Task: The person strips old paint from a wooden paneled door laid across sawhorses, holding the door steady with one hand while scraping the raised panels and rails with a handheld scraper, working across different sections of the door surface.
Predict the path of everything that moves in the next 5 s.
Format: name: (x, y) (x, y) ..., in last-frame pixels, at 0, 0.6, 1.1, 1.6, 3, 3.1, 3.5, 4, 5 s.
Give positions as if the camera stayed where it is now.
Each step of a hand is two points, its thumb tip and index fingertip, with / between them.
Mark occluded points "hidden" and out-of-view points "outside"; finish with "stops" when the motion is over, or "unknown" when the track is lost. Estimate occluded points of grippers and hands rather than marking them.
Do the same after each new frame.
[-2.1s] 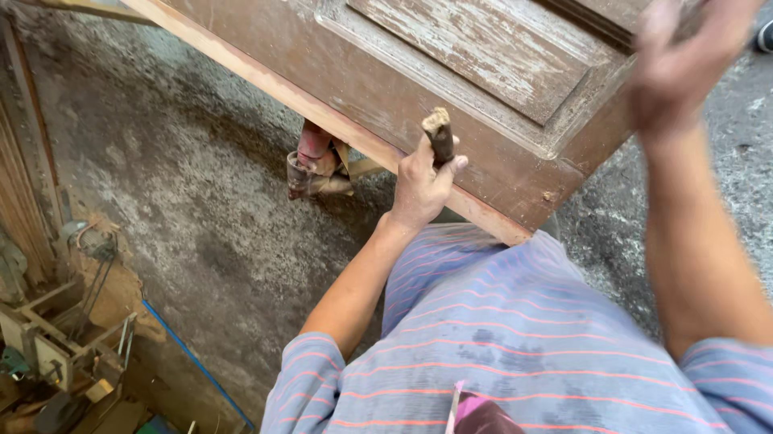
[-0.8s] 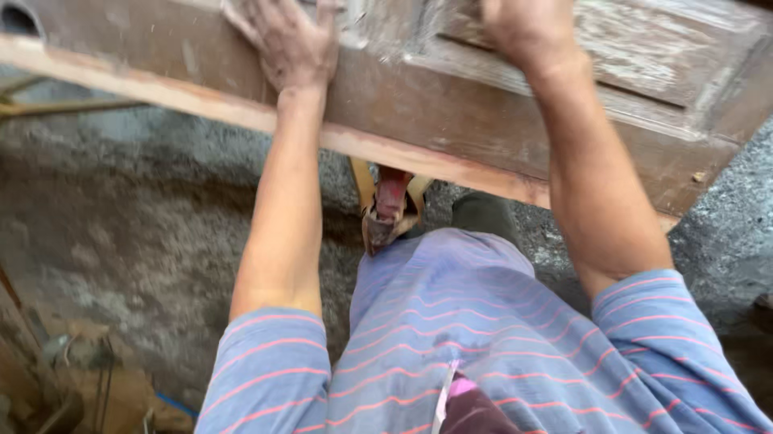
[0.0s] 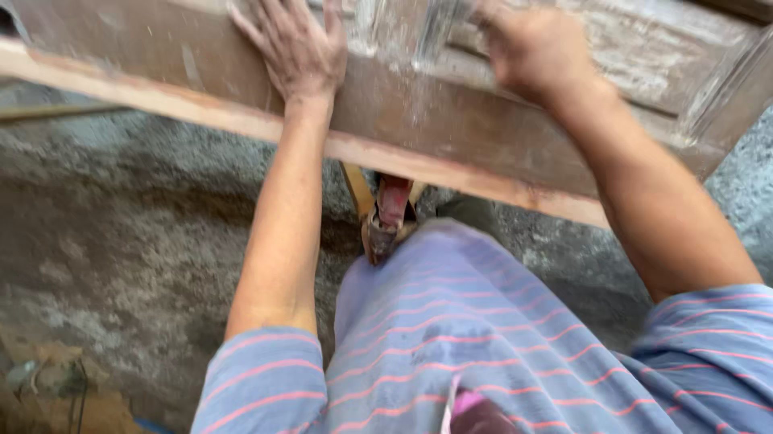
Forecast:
wooden-handled metal scraper: (443, 71) (438, 72) (461, 71) (484, 70) hidden hidden hidden (502, 21) (443, 67)
left hand: outside outside outside outside outside outside outside outside (326, 9)/outside
right hand: (486, 39)/(477, 21) (467, 85)/(453, 59) (473, 36)/(467, 44) (493, 94)/(499, 69) unknown

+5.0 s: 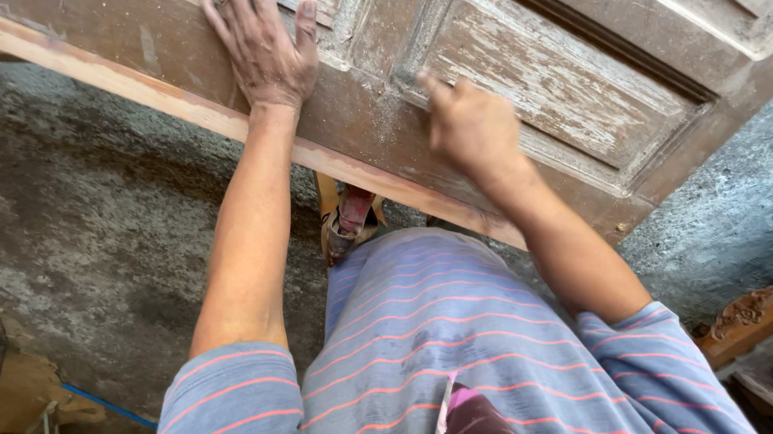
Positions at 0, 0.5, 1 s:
right hand: (448, 88)/(436, 56) (455, 84)/(439, 55) (489, 82)/(473, 37)

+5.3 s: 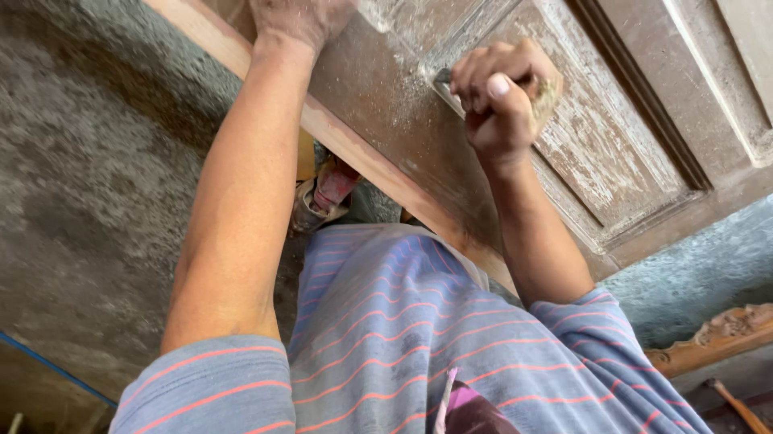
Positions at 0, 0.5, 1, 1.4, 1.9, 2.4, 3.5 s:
wooden-handled metal scraper: (513, 89) (591, 199) (506, 222) (516, 263) (539, 228) (516, 242) (448, 261)
right hand: (510, 94)/(511, 104) (577, 189)/(580, 196) (495, 208)/(502, 204) (502, 247)/(516, 248) (521, 220)/(535, 217) (499, 219)/(519, 219) (439, 239)/(454, 240)

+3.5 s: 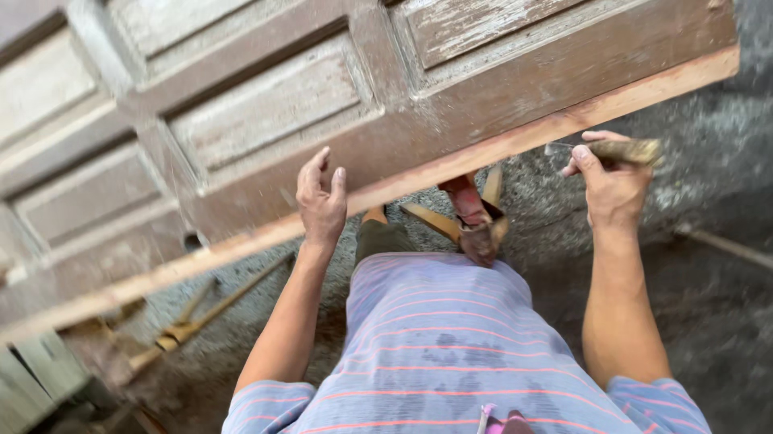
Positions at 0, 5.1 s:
left hand: (340, 172)/(325, 150) outside

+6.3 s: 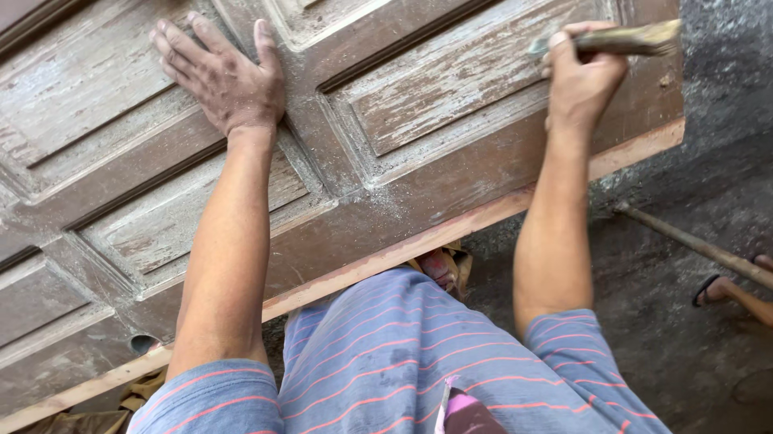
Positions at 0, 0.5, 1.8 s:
wooden-handled metal scraper: (608, 41) (526, 102) (599, 20)
right hand: (561, 38)/(571, 37) (510, 70)/(515, 62) (597, 2)/(592, 23)

